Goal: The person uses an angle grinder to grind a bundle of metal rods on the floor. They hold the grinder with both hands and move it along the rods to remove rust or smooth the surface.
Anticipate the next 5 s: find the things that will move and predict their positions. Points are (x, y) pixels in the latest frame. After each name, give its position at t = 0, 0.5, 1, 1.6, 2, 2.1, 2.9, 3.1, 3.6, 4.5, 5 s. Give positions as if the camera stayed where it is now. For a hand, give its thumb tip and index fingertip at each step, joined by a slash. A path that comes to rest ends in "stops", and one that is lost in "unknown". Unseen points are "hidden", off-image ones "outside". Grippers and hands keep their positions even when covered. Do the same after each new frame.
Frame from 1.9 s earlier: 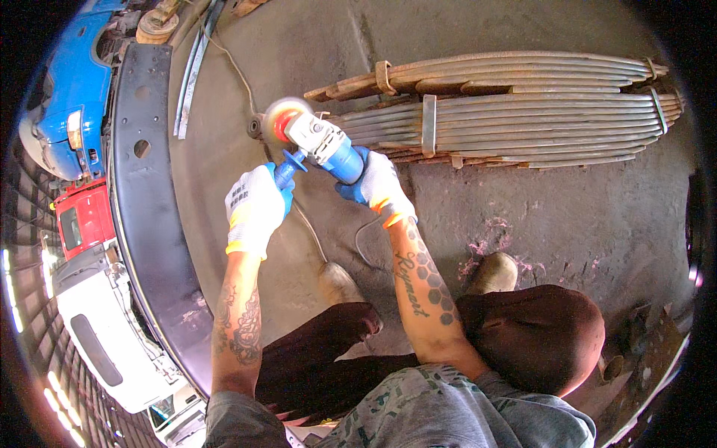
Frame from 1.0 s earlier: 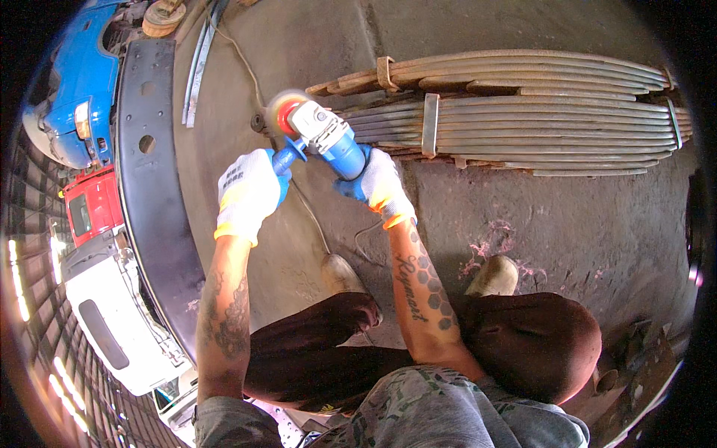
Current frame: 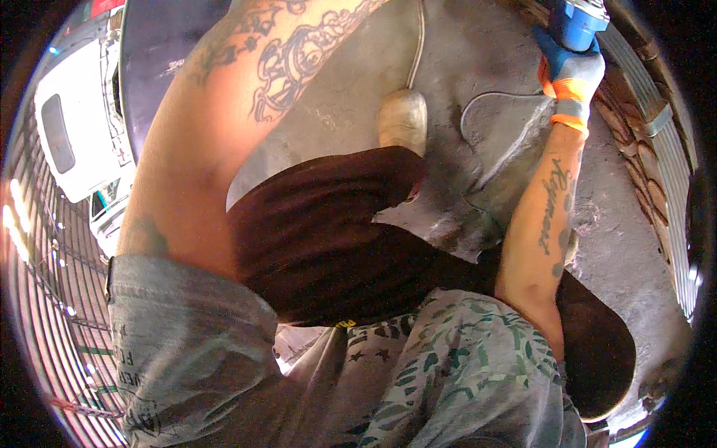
blue and silver angle grinder with wire cup brush: (580, 13) outside outside outside outside outside outside outside outside (562, 1) (582, 22)
right hand: (537, 27)/(562, 27) (521, 14)/(543, 16) (497, 15)/(520, 12) outside outside outside outside outside outside (514, 18)/(543, 22) (521, 36)/(539, 32)

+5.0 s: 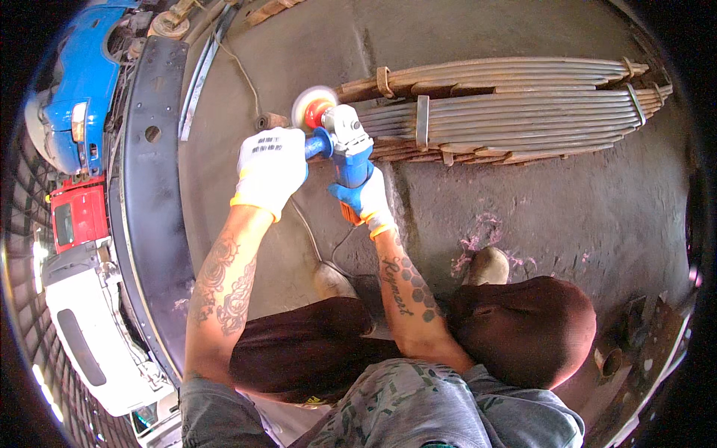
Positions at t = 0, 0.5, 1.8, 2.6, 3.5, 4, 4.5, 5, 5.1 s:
blue and silver angle grinder with wire cup brush: (343, 138) (349, 139) (325, 115) (344, 99) (350, 99) (357, 97) (353, 103) (367, 109) (360, 109)
left hand: (295, 150)/(292, 151) (300, 156)/(297, 158) (286, 132)/(273, 127) (294, 96)/(286, 91) (300, 100)/(290, 95) (301, 91)/(293, 86) (298, 89)/(292, 87) (304, 97)/(300, 96) (303, 100)/(299, 98)
right hand: (331, 186)/(344, 166) (336, 190)/(346, 171) (322, 166)/(339, 150) (321, 145)/(344, 138) (330, 147)/(353, 137) (328, 145)/(350, 140) (317, 144)/(343, 141) (328, 149)/(351, 142) (326, 149)/(350, 143)

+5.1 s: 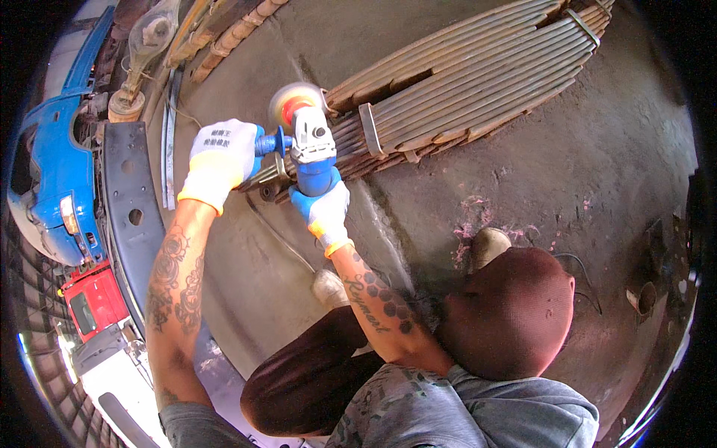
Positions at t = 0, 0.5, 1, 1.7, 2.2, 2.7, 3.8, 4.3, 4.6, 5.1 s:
blue and silver angle grinder with wire cup brush: (311, 140) (313, 139) (310, 121) (300, 135) (304, 130) (303, 125) (296, 124) (302, 127) (309, 121) (289, 145)
left hand: (253, 151)/(250, 150) (254, 149)/(250, 146) (254, 128)/(247, 129) (248, 145)/(242, 141) (249, 140)/(242, 137) (250, 136)/(245, 131) (250, 135)/(240, 129) (252, 137)/(244, 132) (256, 129)/(248, 126) (240, 159)/(236, 155)
right hand: (293, 187)/(314, 174) (296, 185)/(318, 175) (292, 177)/(315, 164) (289, 185)/(311, 170) (287, 184)/(310, 169) (287, 182)/(309, 168) (287, 182)/(308, 164) (290, 185)/(309, 171) (292, 179)/(314, 164) (284, 197)/(302, 183)

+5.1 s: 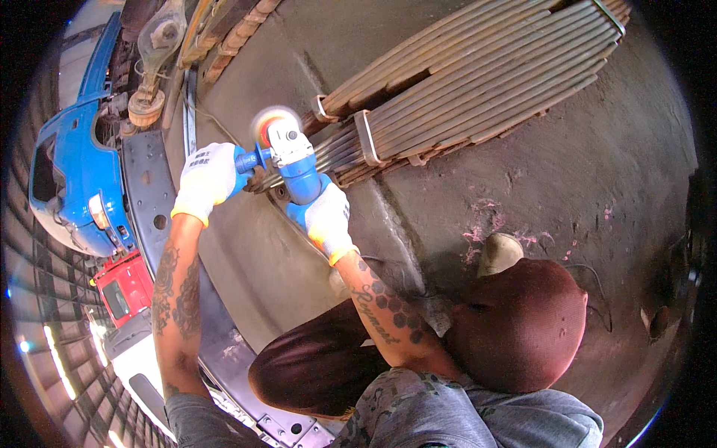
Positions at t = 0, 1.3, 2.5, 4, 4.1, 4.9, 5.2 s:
blue and silver angle grinder with wire cup brush: (291, 152) (276, 153) (285, 150) (277, 156) (266, 156) (279, 153) (279, 151)
left hand: (243, 172)/(240, 167) (233, 168)/(228, 165) (228, 153)/(226, 151) (227, 138)/(224, 138) (227, 137)/(224, 137) (226, 146)/(223, 144) (226, 144)/(224, 142)
right hand: (290, 204)/(308, 188) (276, 201)/(292, 188) (264, 192)/(285, 182) (243, 174)/(265, 165) (243, 173)/(266, 163) (245, 178)/(269, 163) (248, 175)/(263, 169)

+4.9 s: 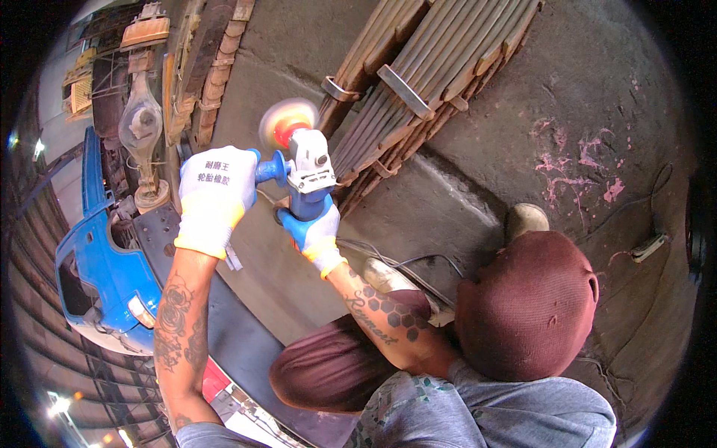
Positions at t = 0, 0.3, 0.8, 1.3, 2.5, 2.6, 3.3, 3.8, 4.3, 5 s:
blue and silver angle grinder with wire cup brush: (307, 166) (306, 162) (309, 160) (312, 155) (313, 152) (313, 151) (312, 154) (302, 174) (305, 186) (331, 168)
left hand: (245, 173)/(240, 172) (244, 170)/(240, 169) (244, 164)/(242, 164) (249, 157)/(245, 157) (248, 157)/(245, 157) (250, 155)/(247, 156) (246, 160)/(244, 157) (243, 190)/(240, 184) (252, 202)/(248, 197) (279, 176)/(275, 181)
right hand: (278, 210)/(300, 186) (282, 206)/(295, 194) (278, 206)/(302, 179) (281, 202)/(306, 177) (284, 202)/(305, 180) (284, 200)/(306, 180) (284, 200)/(307, 181) (282, 213)/(305, 199) (290, 227)/(310, 203) (297, 215)/(309, 200)

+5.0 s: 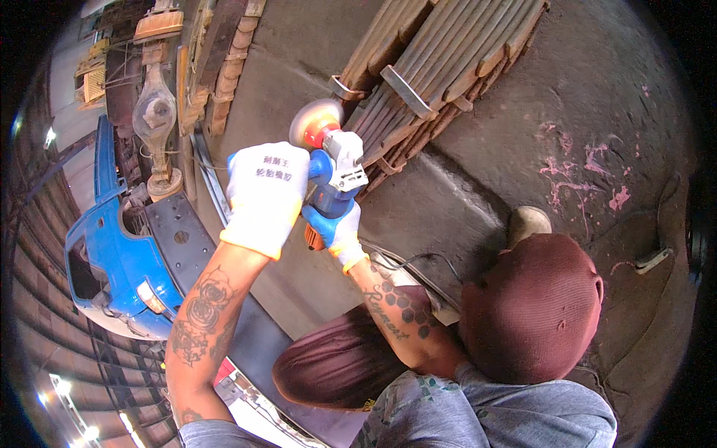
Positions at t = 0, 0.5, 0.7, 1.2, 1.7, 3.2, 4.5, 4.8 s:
blue and silver angle grinder with wire cup brush: (336, 164) (338, 158) (333, 159) (305, 188) (302, 175) (300, 178) (302, 182) (304, 170)
left hand: (285, 171)/(281, 175) (284, 157)/(278, 157) (280, 165)/(274, 164) (256, 212)/(252, 209) (254, 197)/(251, 196) (257, 204)/(253, 198) (261, 209)/(258, 206) (260, 197)/(257, 194)
right hand: (303, 208)/(315, 193) (300, 203)/(315, 187) (302, 209)/(315, 192) (303, 232)/(318, 210) (303, 218)/(322, 202) (308, 225)/(321, 206) (315, 227)/(327, 206) (314, 219)/(326, 199)

